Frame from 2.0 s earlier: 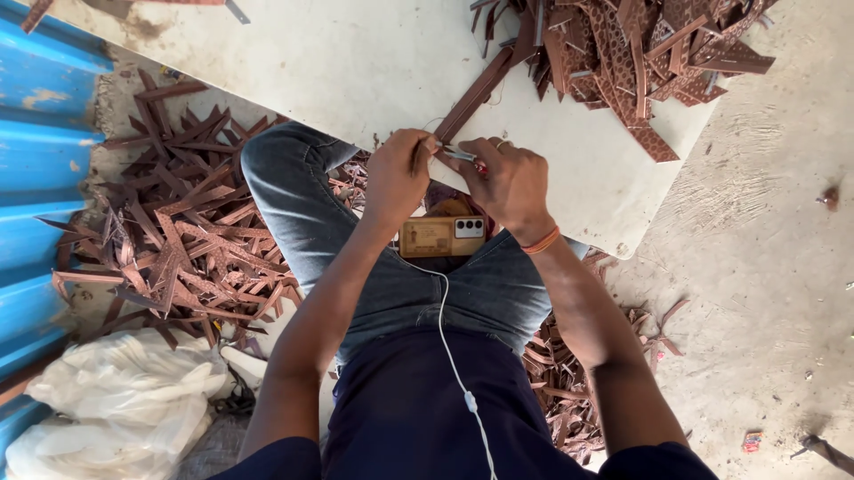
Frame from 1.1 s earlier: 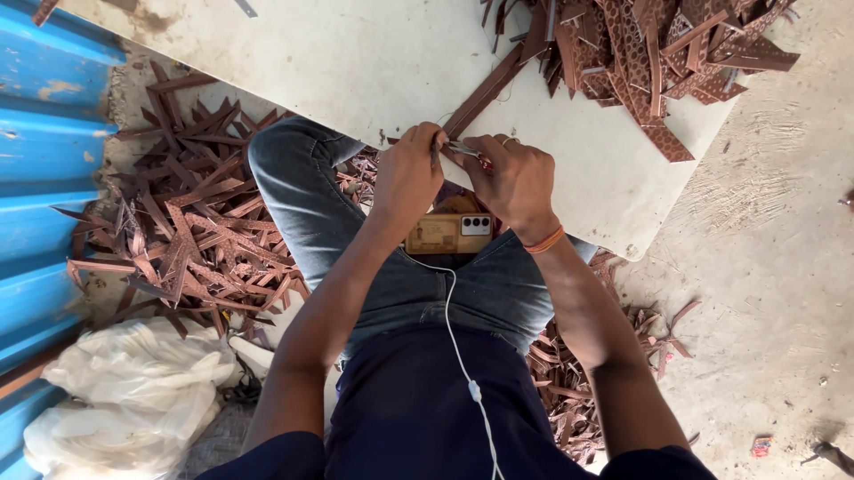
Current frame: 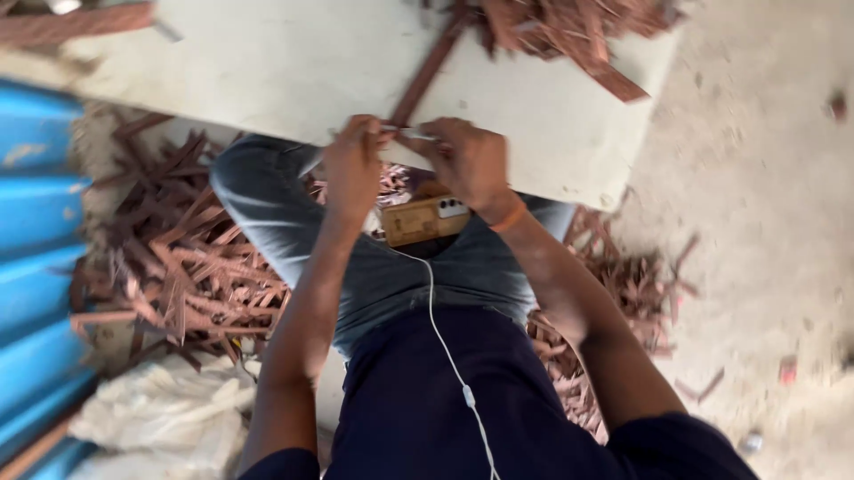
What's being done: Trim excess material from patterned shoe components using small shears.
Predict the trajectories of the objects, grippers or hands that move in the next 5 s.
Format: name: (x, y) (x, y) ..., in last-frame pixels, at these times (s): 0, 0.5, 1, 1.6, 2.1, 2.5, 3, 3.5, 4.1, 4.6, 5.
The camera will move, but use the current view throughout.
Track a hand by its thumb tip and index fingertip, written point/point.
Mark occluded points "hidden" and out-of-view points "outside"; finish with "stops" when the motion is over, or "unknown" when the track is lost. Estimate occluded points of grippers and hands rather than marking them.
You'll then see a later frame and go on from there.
small red-handled shears: (416, 133) (414, 138) (410, 138) (413, 135) (411, 135) (403, 131) (408, 135) (406, 135) (399, 193) (449, 158) (446, 158)
brown V-shaped sandal strap: (412, 99) (405, 103) (411, 107) (406, 102) (403, 104) (407, 102) (403, 104) (398, 106) (364, 122) hidden hidden
thin brown trimming strip: (363, 137) (385, 158) (384, 155) (382, 151) (355, 141) (337, 139) (328, 145) (311, 152) (266, 196) hidden hidden
left hand: (372, 120)/(380, 127) (383, 144)/(383, 134) (380, 143)/(385, 138) (381, 136)/(378, 133) (361, 124)/(365, 130) (354, 127)/(370, 133) (346, 132)/(364, 135) (316, 143)/(339, 144) (276, 193)/(291, 190) (423, 263)/(420, 264) (514, 465)/(565, 461)
right hand: (415, 143)/(423, 133) (401, 138)/(411, 129) (405, 139)/(413, 134) (398, 141)/(414, 131) (398, 137)/(412, 126) (392, 133)/(410, 129) (398, 138)/(412, 127) (394, 142)/(408, 135) (382, 200)/(366, 182) (433, 153)/(424, 141) (428, 150)/(423, 144)

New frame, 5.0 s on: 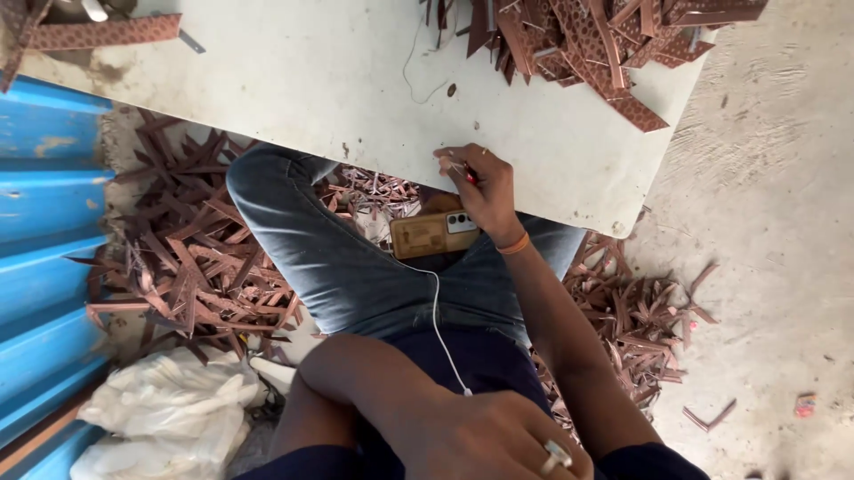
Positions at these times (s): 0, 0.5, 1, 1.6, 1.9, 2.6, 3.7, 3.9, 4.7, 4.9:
small red-handled shears: (463, 171) (460, 171) (466, 168) (726, 70) (735, 58) (468, 176) (470, 129) (442, 144) (431, 146) (430, 145)
brown V-shaped sandal strap: hidden hidden hidden hidden (722, 13) (410, 130) (410, 109) (419, 110) stops
thin brown trimming strip: hidden hidden hidden hidden hidden (435, 120) (427, 131) (424, 134) (411, 143) (412, 143)
right hand: (445, 162)/(441, 155) (442, 161)/(436, 152) (448, 160)/(441, 151) (709, 62)/(733, 48) (729, 52)/(745, 28) (460, 177)/(452, 143) (446, 131)/(456, 122) (414, 147)/(415, 146) (429, 146)/(434, 137) (424, 147)/(430, 139)

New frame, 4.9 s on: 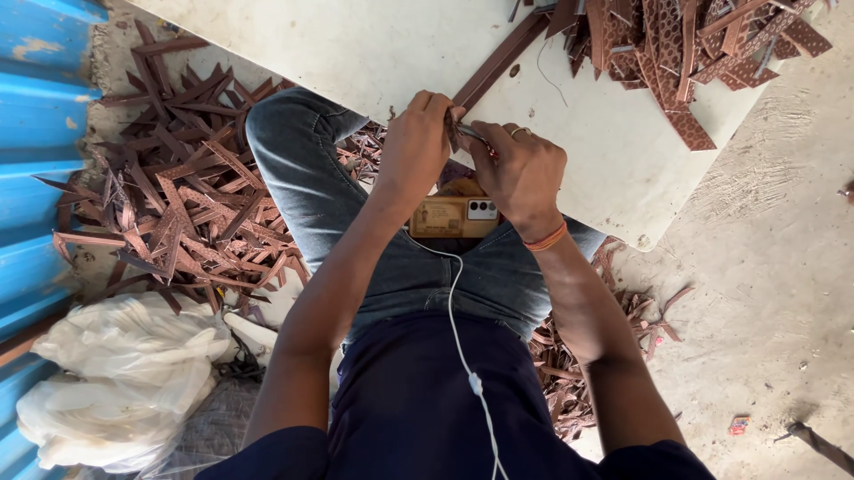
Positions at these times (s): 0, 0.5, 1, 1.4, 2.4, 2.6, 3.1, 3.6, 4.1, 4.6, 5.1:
brown V-shaped sandal strap: (471, 93) (466, 94) (468, 99) (465, 96) (465, 99) (468, 98) (465, 93) (463, 96) (469, 95) (412, 93) hidden
thin brown trimming strip: (450, 128) (432, 121) (429, 147) (427, 136) (414, 130) (419, 128) (422, 130) (412, 118) (344, 107) (383, 135) (408, 153)
left hand: (458, 113)/(448, 113) (444, 113)/(443, 109) (447, 125)/(446, 123) (439, 117)/(437, 115) (431, 108)/(435, 117) (436, 107)/(437, 115) (431, 110)/(423, 114) (413, 101)/(420, 118) (317, 102)/(339, 107) (388, 172)/(398, 162) (416, 164)/(418, 166)
right hand: (468, 136)/(476, 128) (478, 134)/(485, 123) (471, 127)/(479, 122) (472, 137)/(481, 127) (467, 134)/(481, 126) (461, 131)/(478, 129) (463, 129)/(481, 123) (459, 127)/(476, 121) (457, 131)/(473, 121) (431, 196)/(431, 171) (713, 112)/(714, 104)

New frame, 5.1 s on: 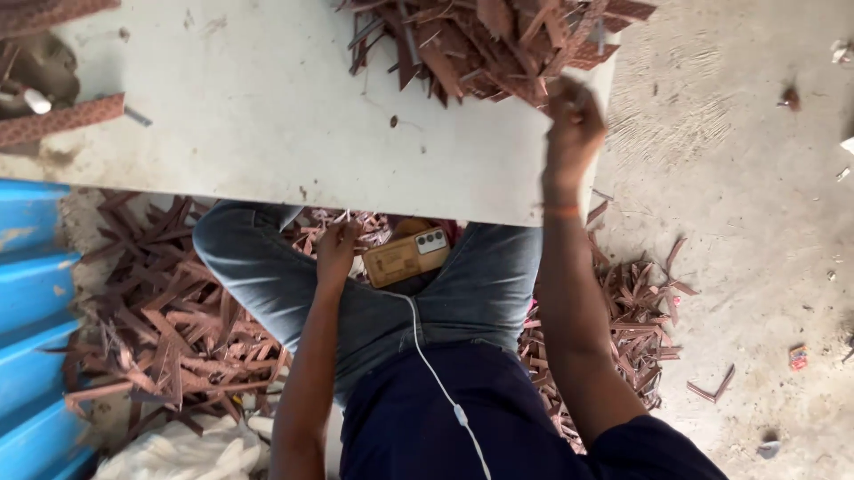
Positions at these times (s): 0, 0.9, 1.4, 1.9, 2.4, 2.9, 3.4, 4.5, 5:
small red-handled shears: hidden hidden (387, 212) (392, 170) (378, 197) (350, 189) (350, 189) (353, 188) (361, 187)
brown V-shaped sandal strap: hidden (536, 116) (331, 177) (330, 166) (333, 166) (323, 168) (336, 165) stops
thin brown trimming strip: hidden hidden (361, 174) (351, 180) (340, 195) (328, 209) hidden (329, 210) (315, 206)
left hand: (352, 224)/(358, 225) (356, 230)/(355, 229) (350, 238)/(348, 230) (347, 195)/(334, 186) (325, 192)/(329, 182) (327, 190)/(328, 186) (348, 207)/(342, 193) (332, 190)/(331, 188) (326, 187)/(326, 186)
right hand: (556, 93)/(556, 86) (544, 130)/(531, 120) (393, 213)/(370, 196) (373, 173)/(379, 166) (353, 200)/(355, 184) (351, 192)/(347, 179) (353, 189)/(354, 177) stops

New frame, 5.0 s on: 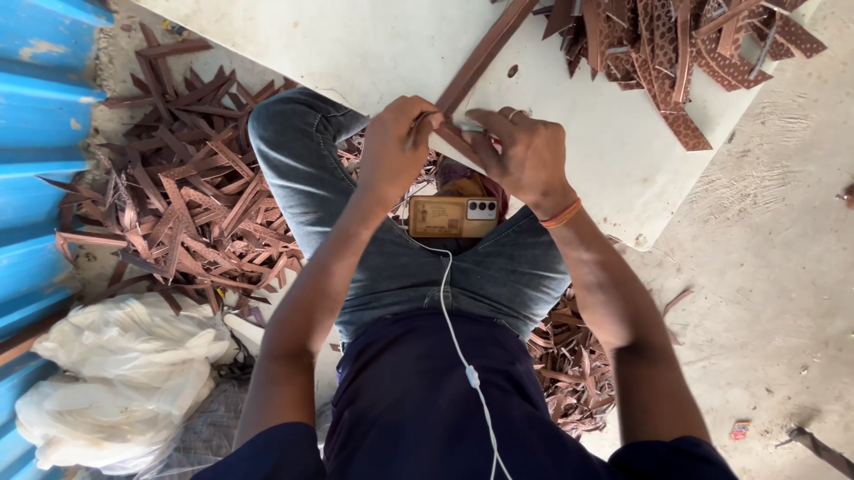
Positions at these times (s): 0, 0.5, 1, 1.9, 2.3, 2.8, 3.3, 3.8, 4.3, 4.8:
small red-handled shears: (476, 129) (475, 138) (469, 122) (461, 127) (463, 127) (464, 124) (459, 128) (462, 124) (493, 162) (486, 177)
brown V-shaped sandal strap: (456, 92) (453, 90) (457, 87) (457, 93) (458, 94) (464, 97) (463, 97) (461, 96) (476, 102) (247, 217)
thin brown trimming strip: (415, 131) (415, 128) (418, 142) (397, 121) (405, 134) (389, 124) (398, 124) (403, 132) (306, 155) (411, 168)
left hand: (436, 116)/(435, 114) (427, 115)/(429, 108) (432, 121)/(432, 113) (416, 104)/(417, 111) (423, 111)/(424, 113) (412, 107)/(422, 114) (411, 103)/(418, 115) (413, 111)/(419, 116) (331, 152)/(341, 160) (421, 170)/(420, 161)
right hand: (469, 129)/(474, 116) (463, 137)/(472, 123) (462, 119)/(468, 116) (457, 132)/(468, 130) (454, 129)/(469, 121) (457, 121)/(469, 120) (449, 129)/(464, 123) (449, 126)/(467, 125) (470, 163)/(488, 135) (473, 175)/(463, 144)

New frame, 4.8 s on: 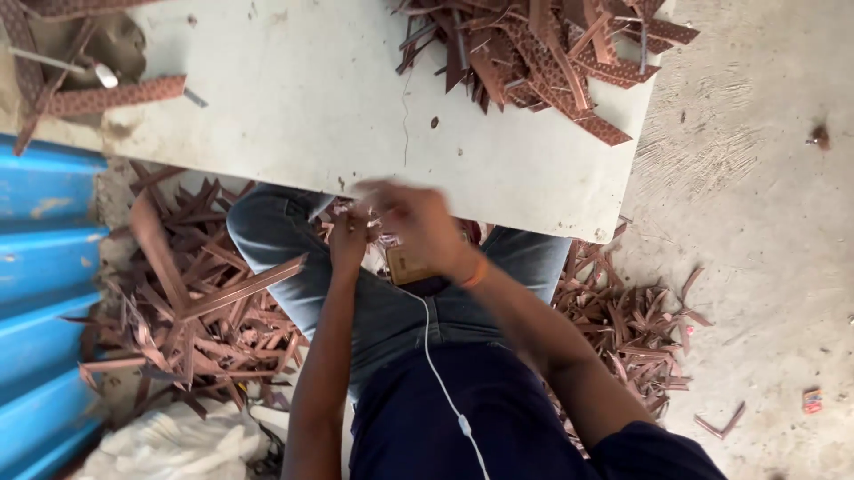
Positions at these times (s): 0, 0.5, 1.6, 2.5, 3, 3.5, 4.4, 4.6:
small red-handled shears: (392, 211) (580, 83) (438, 207) (442, 217) (444, 223) (458, 203) (486, 161) (485, 177)
brown V-shaped sandal strap: hidden hidden (363, 165) (366, 162) (374, 177) (419, 137) (374, 148) (374, 148)
left hand: (370, 218)/(366, 212) (373, 211)/(374, 209) (355, 174)/(349, 163) (287, 141)/(286, 135) (359, 135)/(363, 125) (291, 225)/(302, 218) (282, 305)/(299, 304) (256, 269)/(238, 255)
right hand: (381, 212)/(362, 190) (575, 74)/(584, 55) (424, 211)/(414, 190) (435, 221)/(425, 191) (439, 232)/(428, 210) (469, 200)/(475, 160) (463, 163)/(479, 141) (458, 180)/(473, 154)

